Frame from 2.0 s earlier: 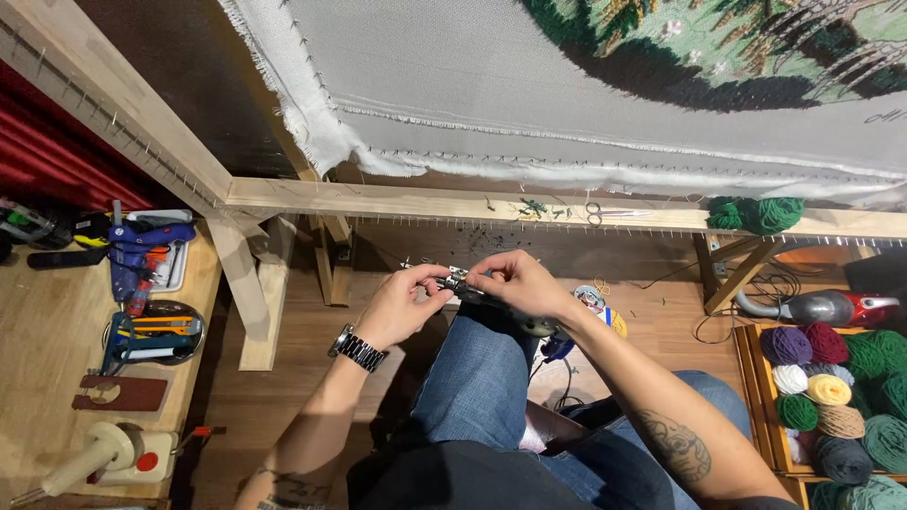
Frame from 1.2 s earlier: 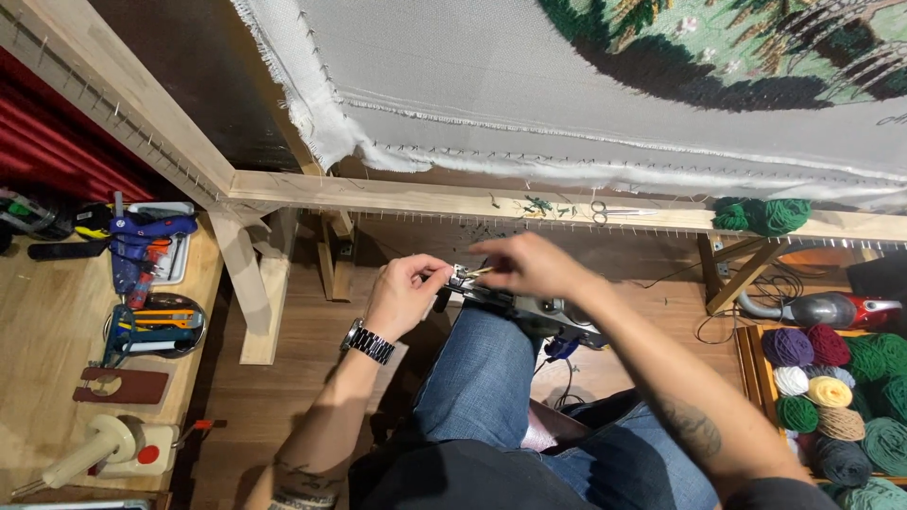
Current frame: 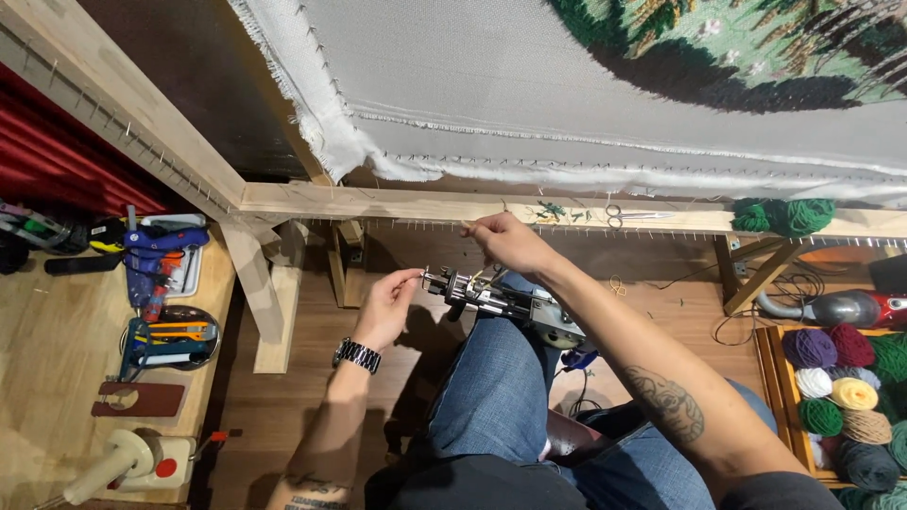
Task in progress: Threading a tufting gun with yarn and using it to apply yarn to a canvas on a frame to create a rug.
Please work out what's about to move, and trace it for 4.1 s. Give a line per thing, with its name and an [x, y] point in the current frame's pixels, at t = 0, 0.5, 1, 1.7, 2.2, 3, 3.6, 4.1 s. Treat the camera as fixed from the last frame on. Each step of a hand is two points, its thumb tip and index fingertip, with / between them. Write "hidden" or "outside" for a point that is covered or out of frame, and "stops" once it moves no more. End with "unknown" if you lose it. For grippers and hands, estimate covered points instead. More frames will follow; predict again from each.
silver and blue tufting gun: [522, 305] [522, 305] [500, 309] [515, 309] [515, 309] [515, 309] [515, 309] [511, 320]
wire yarn threader with tassel: hidden [393, 328] [382, 313] [410, 297] [409, 300] [411, 298] [424, 320] [407, 295]
yellow yarn strand: [482, 264] [450, 263] [427, 270] [446, 248] [445, 257] [438, 257] [441, 274] hidden
left hand: [411, 284]/[421, 272] [415, 286]/[417, 276] [418, 283]/[421, 273] [436, 269]/[439, 253] [435, 267]/[440, 247] [430, 262]/[438, 258] [430, 293]/[432, 288] [439, 308]/[440, 304]
right hand: [472, 230]/[464, 251] [441, 258]/[438, 260] [429, 274]/[436, 275] [460, 249]/[442, 244] [445, 263]/[442, 264] [442, 260]/[437, 258] [445, 264]/[442, 267] [447, 276]/[451, 281]

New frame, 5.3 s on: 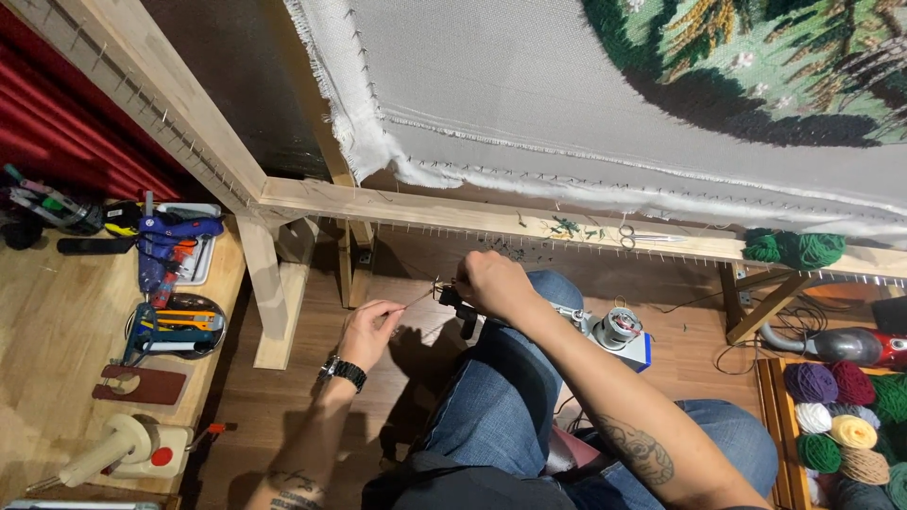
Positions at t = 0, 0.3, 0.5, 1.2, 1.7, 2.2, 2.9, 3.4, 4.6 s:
silver and blue tufting gun: [564, 315] [569, 317] [533, 323] [533, 323] [533, 323] [544, 321] [606, 286] [627, 293] [781, 225]
wire yarn threader with tassel: [402, 307] [377, 333] [360, 308] [459, 245] [485, 178] stops
yellow yarn strand: hidden hidden hidden hidden hidden [490, 275] [592, 246] [628, 255] [686, 115]
left hand: [398, 314]/[404, 310] [372, 327]/[377, 322] [360, 308]/[360, 302] [435, 224]/[436, 214] [456, 336]/[453, 316] [482, 316]/[478, 318] [524, 273]/[515, 277] [539, 271]/[530, 268] [666, 189]/[650, 213]
right hand: [467, 287]/[469, 287] [469, 287]/[471, 285] [457, 282]/[461, 272] [499, 166]/[497, 160] [534, 135]/[533, 127] [508, 283]/[491, 275] [615, 259]/[599, 254] [659, 276]/[642, 270] [866, 307]/[832, 330]

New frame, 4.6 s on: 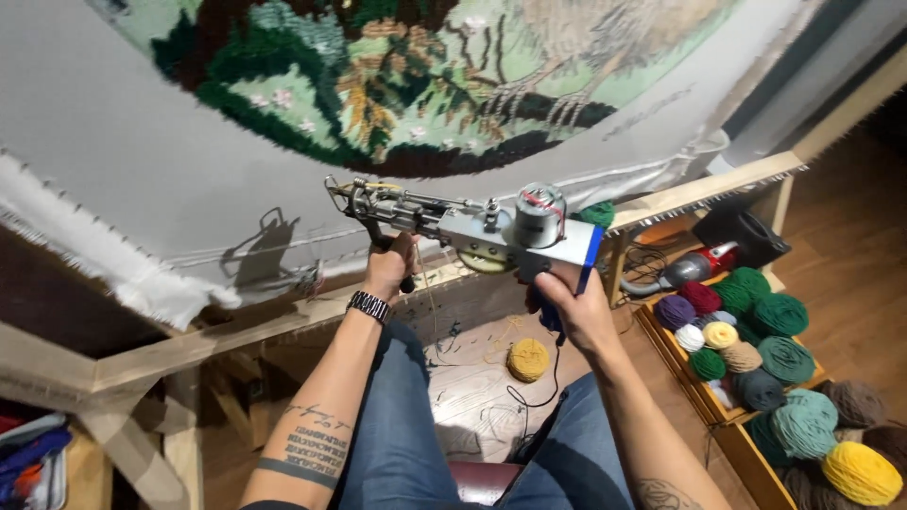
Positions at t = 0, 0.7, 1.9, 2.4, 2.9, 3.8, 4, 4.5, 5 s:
silver and blue tufting gun: [482, 234] [545, 217] [492, 167] [474, 167] [470, 150] [579, 211] [607, 224] [619, 221] [607, 221]
yellow yarn strand: [380, 188] [449, 139] [410, 97] [400, 109] [397, 96] [446, 137] [467, 133] [477, 134] [479, 137]
left hand: [420, 234]/[413, 257] [459, 218]/[452, 232] [421, 160]/[418, 192] [413, 168]/[409, 180] [402, 141]/[401, 170] [476, 215]/[490, 216] [492, 218]/[506, 218] [502, 223]/[512, 228] [493, 236]/[498, 238]
right hand: [528, 272]/[529, 294] [564, 289]/[576, 316] [514, 235]/[526, 218] [509, 234]/[515, 191] [500, 230]/[508, 186] [603, 287]/[608, 277] [629, 299]/[632, 289] [640, 301]/[645, 299] [630, 294]/[635, 290]

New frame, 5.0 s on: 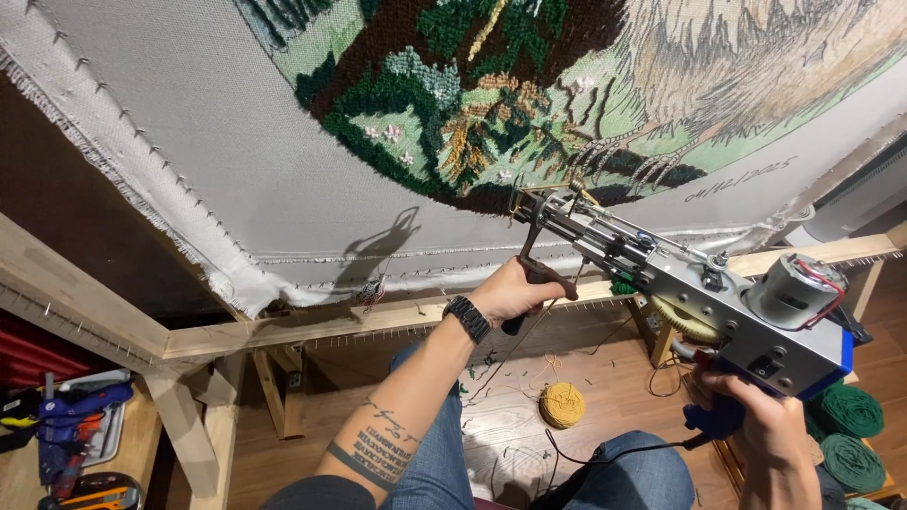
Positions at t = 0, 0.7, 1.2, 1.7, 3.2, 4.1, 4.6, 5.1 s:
silver and blue tufting gun: [692, 295] [678, 298] [683, 303] [607, 290] [493, 312] [437, 344] [449, 372] [449, 373]
yellow yarn strand: [572, 191] [553, 199] [540, 204] [487, 229] [389, 272] [359, 328] [345, 354] [352, 360]
left hand: [572, 291]/[576, 294] [558, 302]/[566, 303] [562, 301]/[572, 302] [506, 292]/[511, 290] [429, 318]/[434, 325] [399, 354]/[398, 353] [398, 380]/[396, 378] [407, 391]/[402, 381]
right hand: [710, 378]/[716, 375] [697, 387]/[703, 381] [703, 387]/[709, 377] [718, 348]/[701, 282] [526, 361]/[538, 330] [478, 381]/[487, 370] [491, 413]/[501, 376] [517, 350]/[521, 318]

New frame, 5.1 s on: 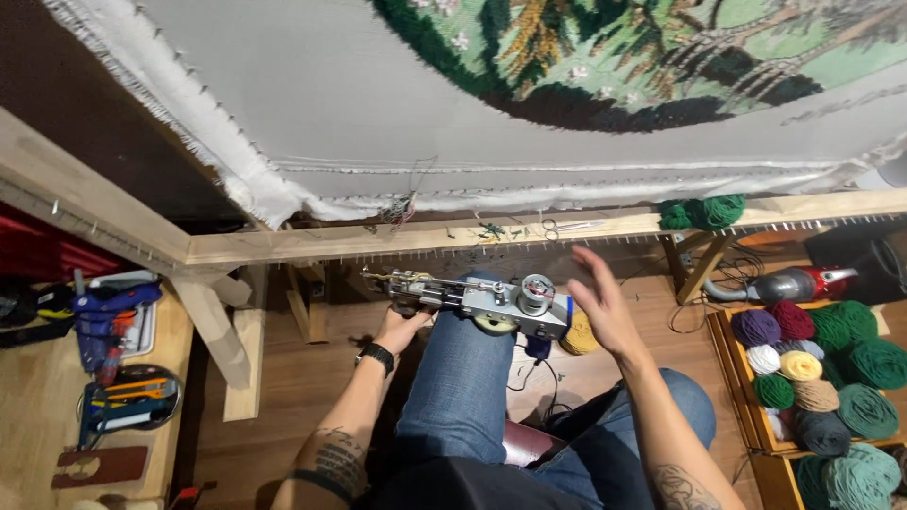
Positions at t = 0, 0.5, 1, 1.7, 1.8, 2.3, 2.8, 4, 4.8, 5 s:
silver and blue tufting gun: [485, 299] [482, 309] [500, 304] stops
small metal scissors: [564, 227] [564, 227] [564, 227] [564, 227] [564, 227] [564, 227] [564, 227] [600, 242] [577, 246] [573, 238]
yellow yarn strand: [380, 276] [409, 276] [492, 252] [518, 277] [511, 260] [484, 201] [512, 209] [541, 207] [542, 189] [545, 192]
left hand: [436, 313]/[431, 301] [432, 308]/[430, 302] [438, 317]/[438, 311] [414, 330]/[402, 314] [395, 334]/[400, 303] [476, 186]/[473, 215] [507, 216]/[511, 217] [530, 213]/[535, 213] [540, 195]/[540, 185] [546, 196]/[545, 188]
right hand: [567, 282]/[572, 247] [423, 294]/[428, 291] [496, 250]/[499, 269] [525, 250]/[518, 263] [532, 235]/[519, 245] [483, 199]/[480, 208] [550, 238]/[553, 229] [589, 245]/[592, 247] [588, 261]/[577, 277] [574, 250]/[568, 267]

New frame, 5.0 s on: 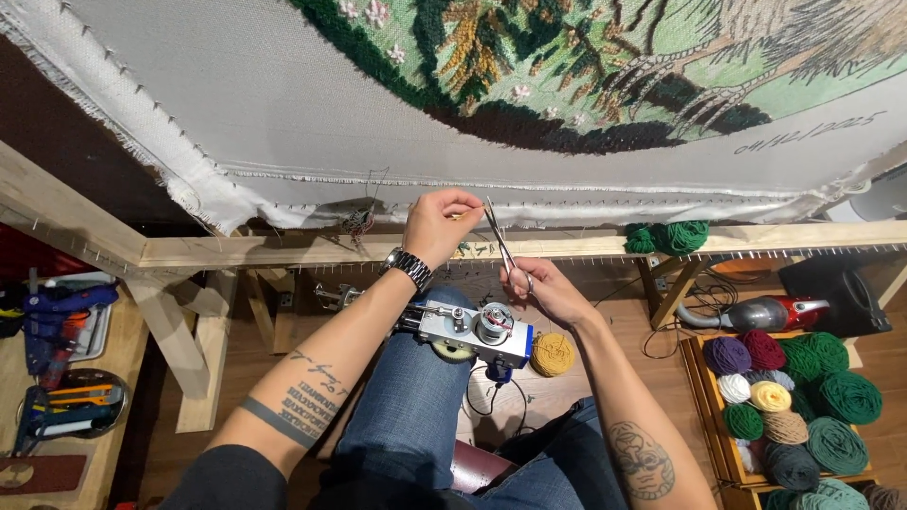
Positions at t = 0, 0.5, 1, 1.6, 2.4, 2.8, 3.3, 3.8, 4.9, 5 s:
silver and blue tufting gun: [448, 323] [448, 323] [448, 323] [448, 323] [448, 323] [448, 323] [437, 335] [438, 339] [419, 332] [419, 332]
small metal scissors: [506, 255] [518, 279] [535, 240] stops
yellow yarn strand: [480, 208] [457, 211] [398, 249] [413, 217] [383, 214] [367, 221] [366, 306] [364, 305] [378, 251] [399, 232]
left hand: [480, 212]/[481, 204] [452, 219]/[455, 211] [402, 214]/[407, 210] [410, 205]/[414, 198] [379, 187]/[375, 178] [363, 221]/[363, 213] [341, 295]/[353, 286] [344, 319]/[358, 294] [368, 201]/[357, 186] [386, 182]/[377, 166]
right hand: [508, 268]/[504, 285] [522, 306]/[526, 304] [556, 247]/[545, 239] [419, 201]/[420, 196] [391, 199]/[379, 182] [369, 228]/[369, 232] [371, 313]/[370, 315] [366, 312]/[364, 312] [379, 235]/[371, 240] [398, 222]/[392, 225]

